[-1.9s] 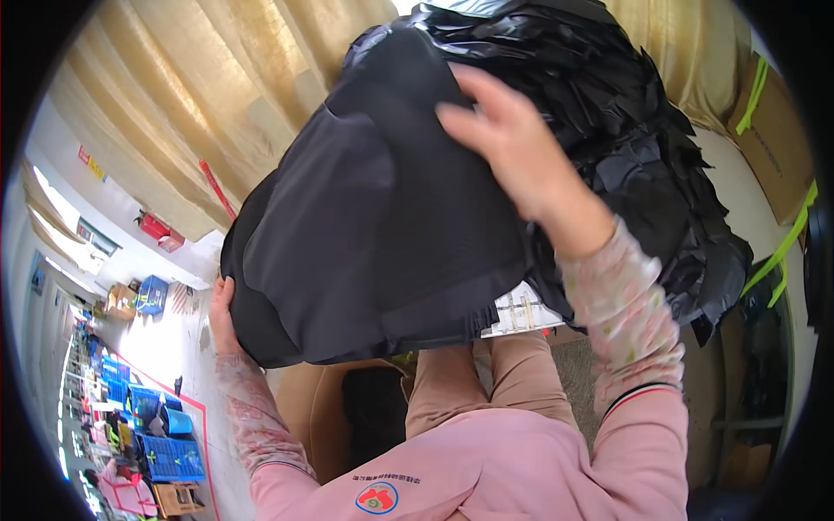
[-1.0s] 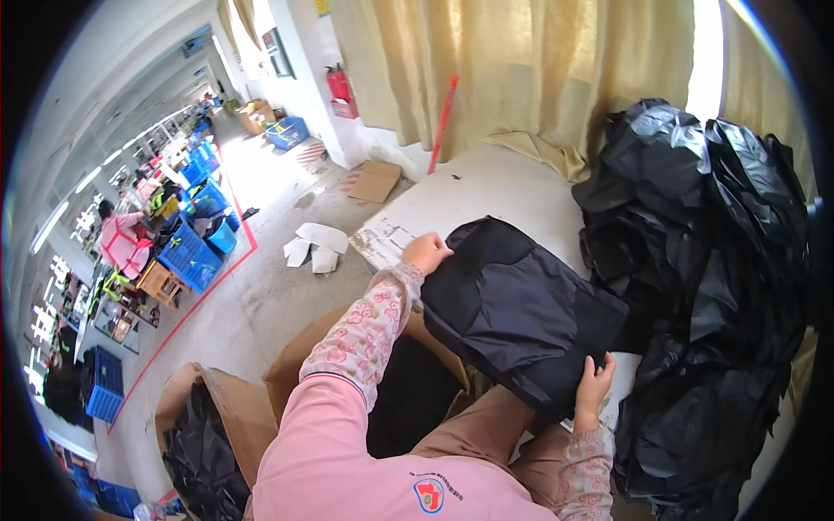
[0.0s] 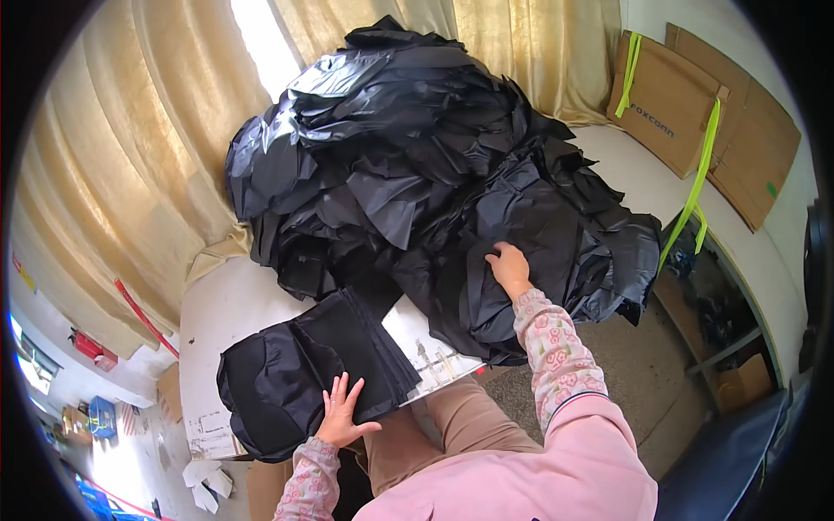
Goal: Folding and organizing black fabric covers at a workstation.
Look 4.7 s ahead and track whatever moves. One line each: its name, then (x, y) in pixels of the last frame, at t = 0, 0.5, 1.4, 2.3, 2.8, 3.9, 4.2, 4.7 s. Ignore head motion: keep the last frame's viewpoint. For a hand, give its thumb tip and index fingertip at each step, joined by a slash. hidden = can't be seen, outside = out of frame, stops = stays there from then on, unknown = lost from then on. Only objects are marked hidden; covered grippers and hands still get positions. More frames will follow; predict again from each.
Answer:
black fabric cover with mesh panels: (515, 260) (444, 347) (416, 368) (476, 416) (395, 390) (451, 297) (422, 323) (422, 371)
left hand: (381, 427)/(363, 382) (394, 336)/(386, 316) (364, 337)/(366, 318) (410, 467)/(459, 417) (388, 365)/(402, 328) (416, 416)/(429, 379) (436, 347)/(461, 337) (290, 376)/(310, 358)
right hand: (491, 257)/(499, 246) (439, 382)/(429, 379) (492, 370)/(480, 373) (505, 275)/(508, 269) (425, 371)/(419, 334) (537, 166)/(520, 162) (492, 212)/(481, 211) (514, 265)/(515, 259)

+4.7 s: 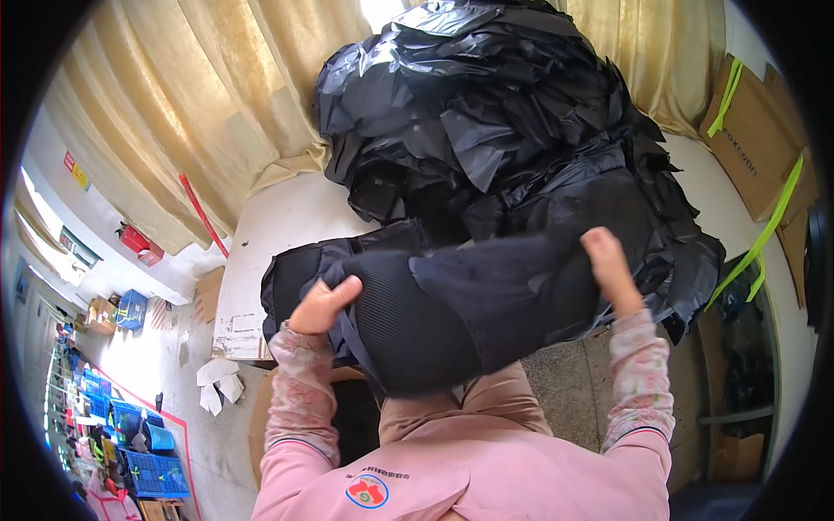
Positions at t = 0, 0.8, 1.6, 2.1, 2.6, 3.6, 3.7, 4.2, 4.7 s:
black fabric cover with mesh panels: (476, 306) (336, 262) (342, 283) (350, 288) stops
black fabric cover with mesh panels: hidden hidden (585, 238) (585, 238) (574, 259) (495, 336) (499, 365) (492, 349) (460, 329)
left hand: (341, 282)/(365, 271) (220, 280)/(211, 272) (419, 361)/(425, 318) (414, 361)/(417, 315) (468, 298)/(469, 279) (454, 294)/(468, 264) (450, 289)/(472, 276) (458, 326)/(475, 303) (404, 268)/(414, 256)
right hand: (583, 239)/(585, 234) (405, 276)/(414, 252) (422, 183)/(425, 185) (504, 277)/(512, 259) (510, 313)/(510, 308) (517, 397)/(501, 344) (544, 383)/(525, 340) (556, 290)/(553, 280) (520, 306)/(523, 287)

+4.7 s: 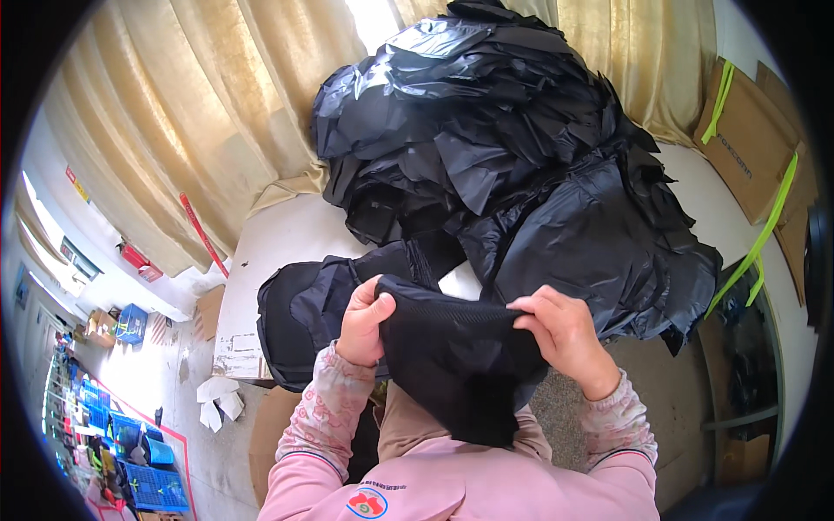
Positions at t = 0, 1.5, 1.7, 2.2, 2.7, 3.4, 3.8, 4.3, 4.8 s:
black fabric cover with mesh panels: (456, 352) (519, 299) (518, 287) (522, 279) (491, 321) (487, 291) (491, 270) (424, 272) (326, 257)
left hand: (401, 292)/(412, 281) (410, 319)/(421, 338) (423, 323)/(430, 325) (437, 325)/(422, 292) (361, 303)/(405, 303) (450, 250)/(434, 228) (465, 242)/(450, 214) (413, 319)/(424, 319) (238, 295)/(235, 282)
right hand: (515, 327)/(518, 309) (604, 246)/(607, 255) (618, 228)/(616, 238) (640, 215)/(631, 217) (614, 237)/(617, 239) (564, 256)/(567, 246) (540, 244)/(539, 200) (370, 160)/(385, 146) (389, 220)/(391, 182)

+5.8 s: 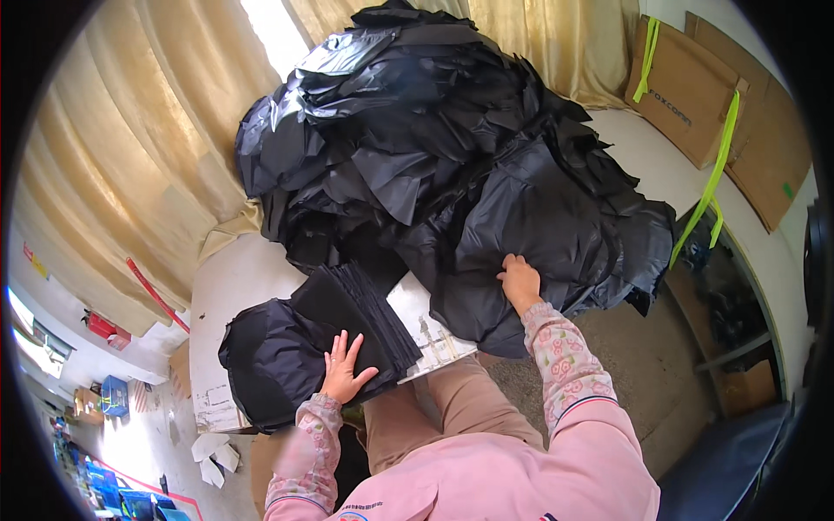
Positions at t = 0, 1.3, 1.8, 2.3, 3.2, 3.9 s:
black fabric cover with mesh panels: (521, 247) (498, 354) (464, 374) (430, 347) (438, 266) (439, 318)
left hand: (377, 372)/(361, 338) (448, 352)/(469, 337) (408, 365)/(431, 323) (324, 292)/(332, 284) (410, 337)/(432, 323) (322, 350)/(313, 322)
right hand: (498, 277)/(507, 261) (562, 299)/(563, 299) (518, 248)/(519, 231) (475, 311)/(473, 291) (547, 182)/(527, 174) (535, 221)/(536, 224)

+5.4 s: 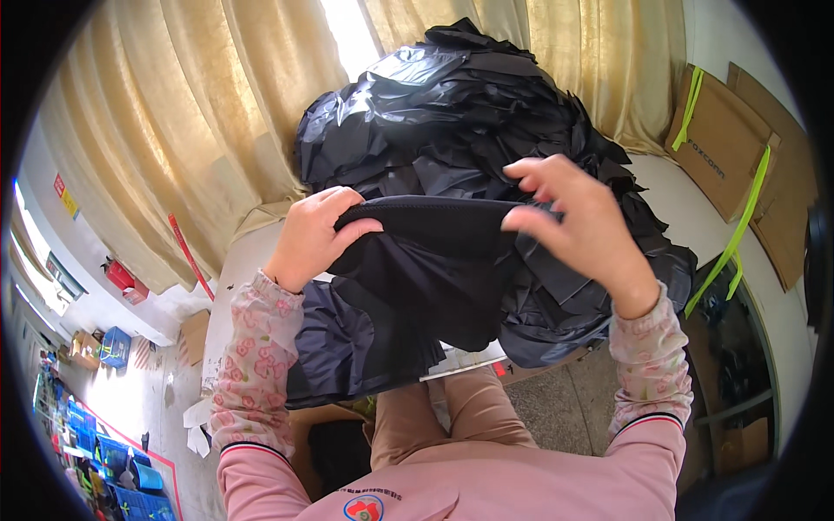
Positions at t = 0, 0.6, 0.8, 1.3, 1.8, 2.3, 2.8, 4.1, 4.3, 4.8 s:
black fabric cover with mesh panels: (430, 260) (342, 229) (331, 221) (326, 339) hidden hidden hidden hidden hidden hidden
stack of black fabric covers: (354, 352) (354, 352) (354, 352) (354, 352) (283, 338) (290, 369) (217, 443) hidden hidden hidden
black fabric cover with mesh panels: hidden hidden hidden hidden hidden hidden hidden (558, 260) (558, 260) (534, 276)
left hand: (379, 228)/(358, 207) (357, 308)/(377, 295) (325, 330)/(343, 320) (256, 367)/(249, 365) (358, 376)/(381, 374) (335, 395)/(340, 392) (285, 447)/(282, 440) (320, 433)/(321, 430) (359, 360)/(363, 355) (463, 281)/(474, 282)
right hand: (520, 215)/(524, 183) (302, 108)/(320, 114) (311, 96)/(314, 105) (411, 323)/(426, 312) (358, 311)/(352, 272) (370, 321)/(383, 302) (321, 393)/(319, 372) (497, 306)/(500, 296) (563, 287)/(572, 274) (488, 323)/(486, 323)

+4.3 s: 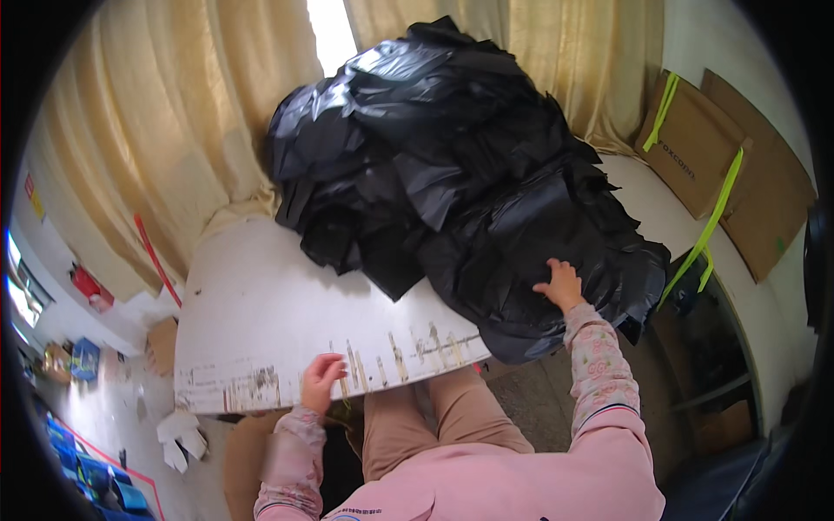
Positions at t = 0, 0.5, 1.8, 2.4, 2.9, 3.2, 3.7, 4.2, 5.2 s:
black fabric cover with mesh panels: (541, 260) (518, 273) (463, 379) (447, 344) (412, 341) (408, 347) (403, 347) (404, 356) (410, 338)
left hand: (342, 365)/(345, 360) (446, 280)/(456, 281) (419, 351)/(432, 308) (416, 357)/(422, 344) (377, 328)/(387, 303) (351, 313)/(375, 301) (352, 289)/(370, 290) (346, 298)/(350, 287) (393, 321)/(415, 313)
right hand: (543, 284)/(552, 271) (476, 322)/(474, 322) (521, 420)/(466, 397) (526, 283)/(532, 264) (470, 305)/(465, 270) (530, 248)/(523, 251) (432, 312)/(434, 294) (448, 306)/(449, 292) (449, 276)/(456, 271)

